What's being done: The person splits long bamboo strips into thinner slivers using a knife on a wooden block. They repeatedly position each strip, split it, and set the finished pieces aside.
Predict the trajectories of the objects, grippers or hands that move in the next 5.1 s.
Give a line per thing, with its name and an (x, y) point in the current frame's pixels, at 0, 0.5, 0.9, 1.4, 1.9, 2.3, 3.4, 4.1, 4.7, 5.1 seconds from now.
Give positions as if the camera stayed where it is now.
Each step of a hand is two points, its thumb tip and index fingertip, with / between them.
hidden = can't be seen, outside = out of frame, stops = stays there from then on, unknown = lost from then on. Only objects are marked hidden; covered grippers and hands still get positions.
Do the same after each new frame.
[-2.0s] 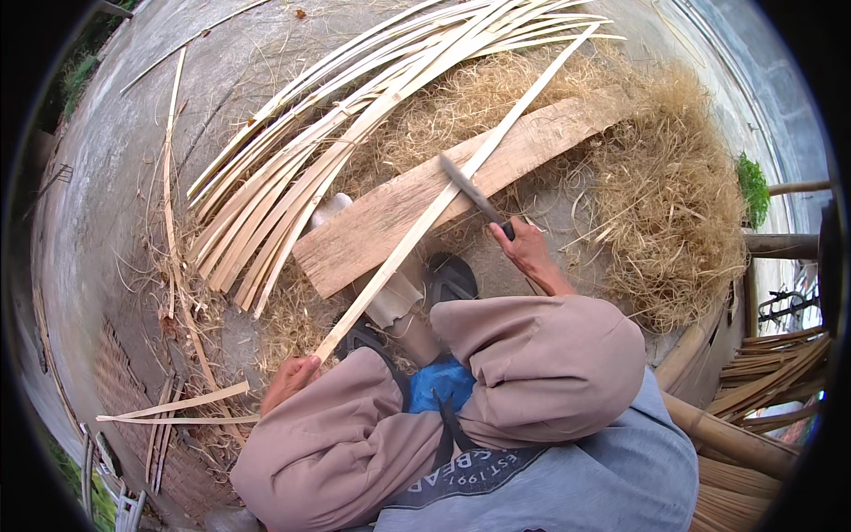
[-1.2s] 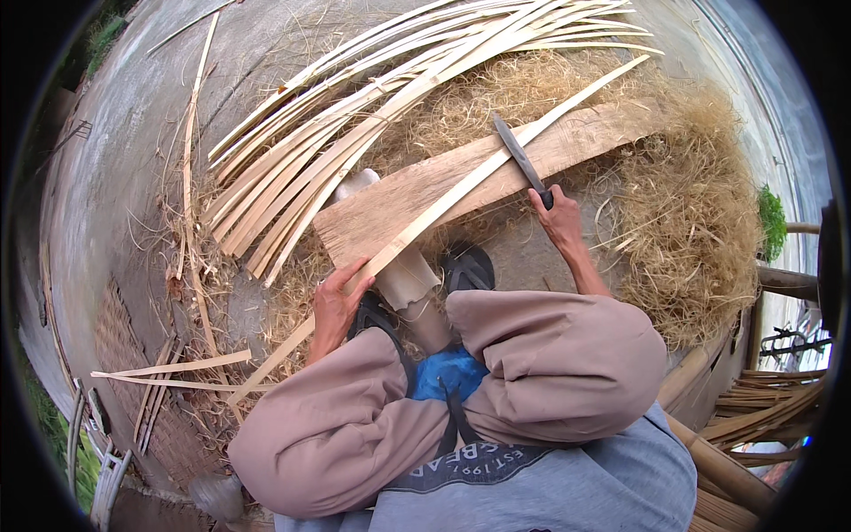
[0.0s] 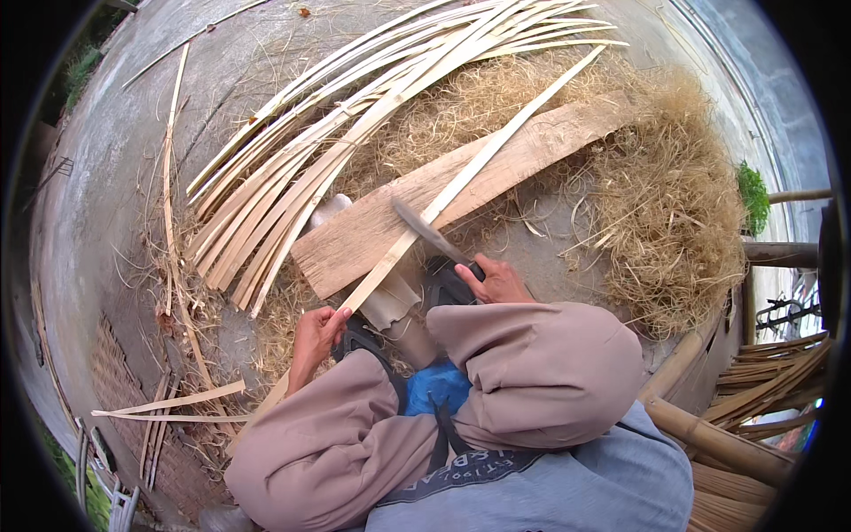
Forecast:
black-handled knife: (441, 243) (482, 203) (506, 179) (533, 167) (407, 284) (500, 183) (441, 243) (445, 222) (519, 178) (503, 174)
long pale bamboo strip: (388, 263) (392, 264) (385, 272) (384, 273) (386, 262) (388, 263) (390, 270) (378, 275) (372, 276) (369, 277)
left hand: (347, 310)/(342, 331) (319, 350)/(317, 367) (297, 378)/(297, 388) (295, 378)/(293, 379) (355, 304)/(345, 316) (357, 302)/(347, 311) (360, 312)/(353, 336) (364, 298)/(361, 320) (315, 338)/(310, 361) (310, 342)/(308, 364)
right hand: (459, 268)/(481, 271) (502, 220)/(520, 237) (505, 211)/(526, 227) (537, 177)/(550, 200) (440, 295)/(463, 286) (514, 210)/(535, 227) (468, 260)/(492, 264) (461, 244)/(482, 255) (513, 201)/(530, 219) (514, 193)/(530, 213)

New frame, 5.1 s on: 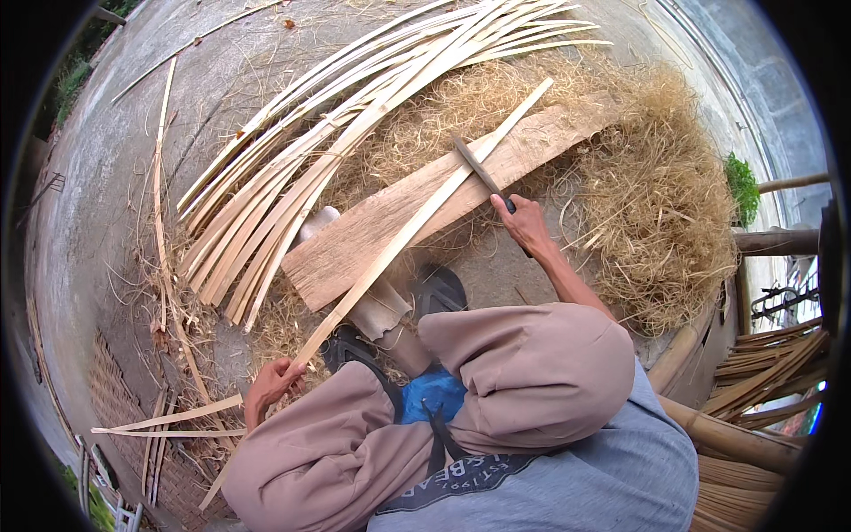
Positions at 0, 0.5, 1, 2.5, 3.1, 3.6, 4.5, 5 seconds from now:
black-handled knife: (487, 181) (527, 169) (420, 268) (404, 272) (486, 188) (396, 297) (405, 278) (391, 284)
long pale bamboo strip: (359, 289) (348, 297) (343, 296) (349, 293) (348, 297) (356, 299) (353, 302) (356, 295)
left hand: (304, 356)/(303, 378) (296, 356)/(294, 377) (301, 346)/(297, 367) (338, 308)/(332, 334) (331, 334)/(319, 312) (350, 316)/(346, 297) (340, 328)/(337, 307) (341, 312)/(340, 320)
right hand: (498, 199)/(516, 219) (525, 177)/(530, 197) (451, 270)/(457, 290) (428, 282)/(440, 306) (482, 221)/(496, 210) (437, 309)/(449, 294) (454, 270)/(472, 264) (433, 288)/(451, 276)

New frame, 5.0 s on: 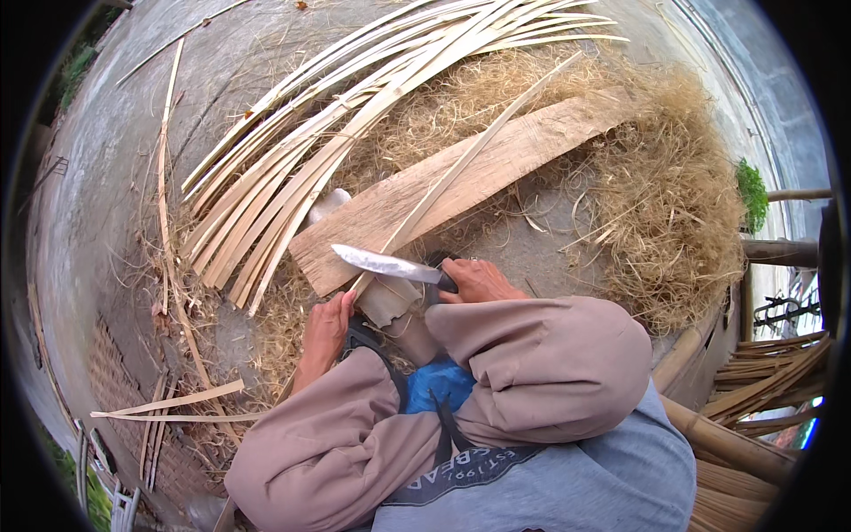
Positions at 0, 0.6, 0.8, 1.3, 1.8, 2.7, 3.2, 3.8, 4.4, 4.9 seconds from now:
black-handled knife: (402, 269) (424, 231) (547, 159) (551, 158) (482, 192) (405, 279) (498, 181) (442, 246) (535, 160) (453, 215)
long pale bamboo strip: (364, 279) (361, 282) (349, 298) (352, 297) (357, 289) (359, 287) (354, 291) (347, 306) (338, 318) (364, 292)
left hand: (348, 296)/(348, 304) (334, 313)/(333, 327) (299, 350)/(299, 362) (301, 351)/(300, 365) (342, 305)/(328, 321) (349, 309)/(343, 289) (326, 335)/(324, 316) (289, 387)/(283, 366) (273, 396)/(261, 374) (366, 292)/(358, 308)
right hand: (444, 275)/(462, 263) (464, 244)/(483, 236) (535, 187)/(550, 194) (533, 183)/(545, 192) (487, 232)/(503, 232) (446, 288)/(461, 277) (492, 228)/(509, 226) (483, 261)/(499, 250) (539, 191)/(553, 198) (475, 248)/(490, 248)

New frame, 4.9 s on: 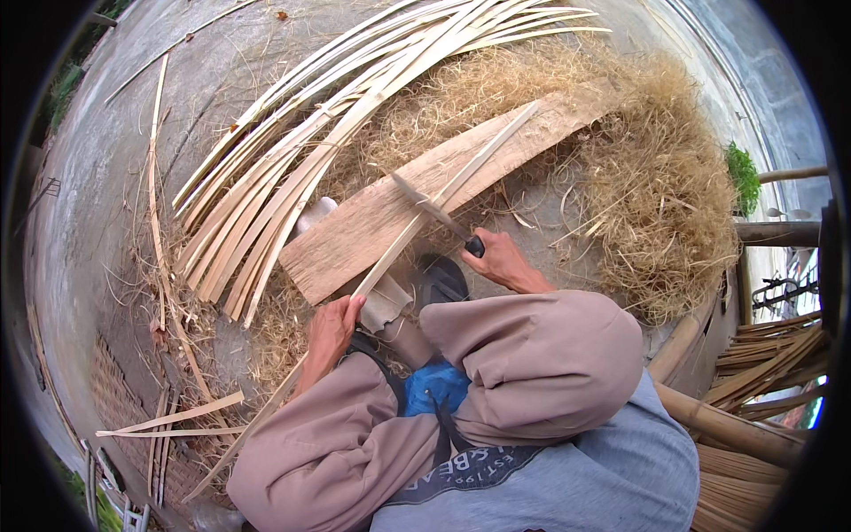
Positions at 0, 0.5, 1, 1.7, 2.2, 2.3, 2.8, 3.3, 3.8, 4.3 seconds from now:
black-handled knife: (441, 217) (490, 190) (459, 198) (529, 176) (424, 251) (484, 187) (517, 172) (544, 163) (453, 211) (557, 169)
long pale bamboo strip: (356, 298) (346, 304) (332, 316) (347, 314) (342, 306) (340, 310) (334, 322) (336, 322) (356, 297) (356, 297)
left hand: (359, 299)/(352, 315) (345, 311)/(335, 326) (320, 337)/(314, 352) (339, 331)/(332, 306) (338, 322)/(331, 298) (336, 324)/(330, 302) (322, 345)/(316, 325) (324, 347)/(319, 325) (373, 295)/(367, 270) (369, 294)/(366, 272)
right hand: (465, 249)/(481, 248) (490, 238)/(507, 235) (496, 218)/(510, 217) (513, 191)/(518, 204) (463, 273)/(475, 262) (492, 232)/(505, 228) (514, 213)/(525, 215) (528, 199)/(544, 203) (471, 247)/(485, 242) (541, 201)/(550, 207)

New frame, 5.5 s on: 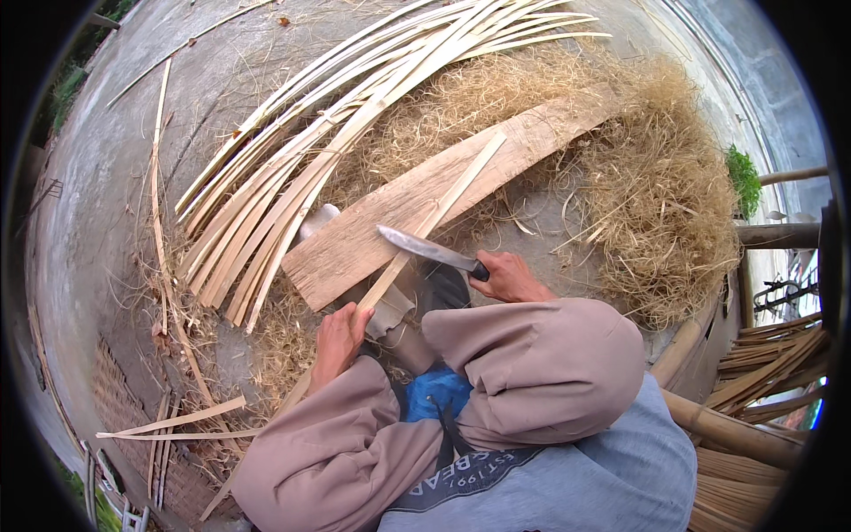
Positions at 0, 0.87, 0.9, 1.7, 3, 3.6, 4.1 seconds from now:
black-handled knife: (436, 253) (427, 255) (442, 232) (534, 161) (517, 181) (451, 223) (397, 294)
long pale bamboo strip: (362, 310) (358, 311) (357, 312) (348, 309) (344, 330) (361, 308) (366, 299)
left hand: (370, 310)/(354, 320) (363, 314)/(352, 322) (363, 314)/(352, 321) (355, 316)/(347, 298) (306, 380)/(302, 393) (366, 309)/(351, 323) (372, 307)/(365, 289)
right hand: (471, 280)/(484, 266) (473, 268)/(485, 256) (477, 263)/(489, 252) (537, 191)/(548, 199) (511, 203)/(523, 209) (481, 251)/(494, 240) (437, 317)/(447, 299)

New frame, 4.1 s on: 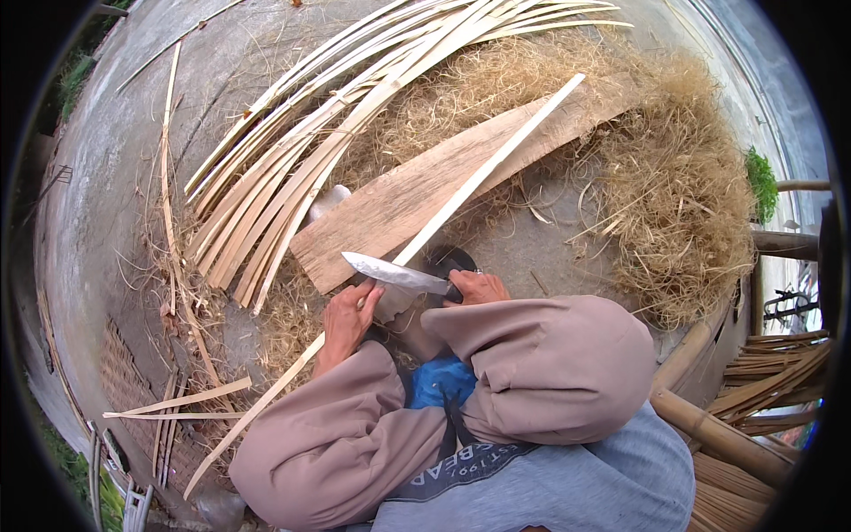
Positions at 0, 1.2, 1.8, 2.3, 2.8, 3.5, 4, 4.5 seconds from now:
black-handled knife: (408, 278) (554, 183) (554, 183) (554, 183) (554, 183) (558, 180) (556, 189) (435, 274)
long pale bamboo strip: (376, 282) (344, 322) (343, 299) (353, 287) (346, 287) (352, 279) (364, 282) (372, 279)
left hand: (382, 290)/(376, 271) (320, 320)/(319, 325) (352, 305)/(342, 290) (360, 276)/(360, 275) (309, 291)/(300, 295) (341, 291)/(338, 322) (364, 282)/(358, 316) (375, 276)/(368, 308)
right hand: (448, 302)/(459, 285) (410, 230)/(435, 224) (438, 266)/(458, 249) (438, 266)/(440, 246) (443, 256)/(456, 240) (538, 229)/(563, 202) (545, 203)/(545, 210) (480, 298)/(484, 273)

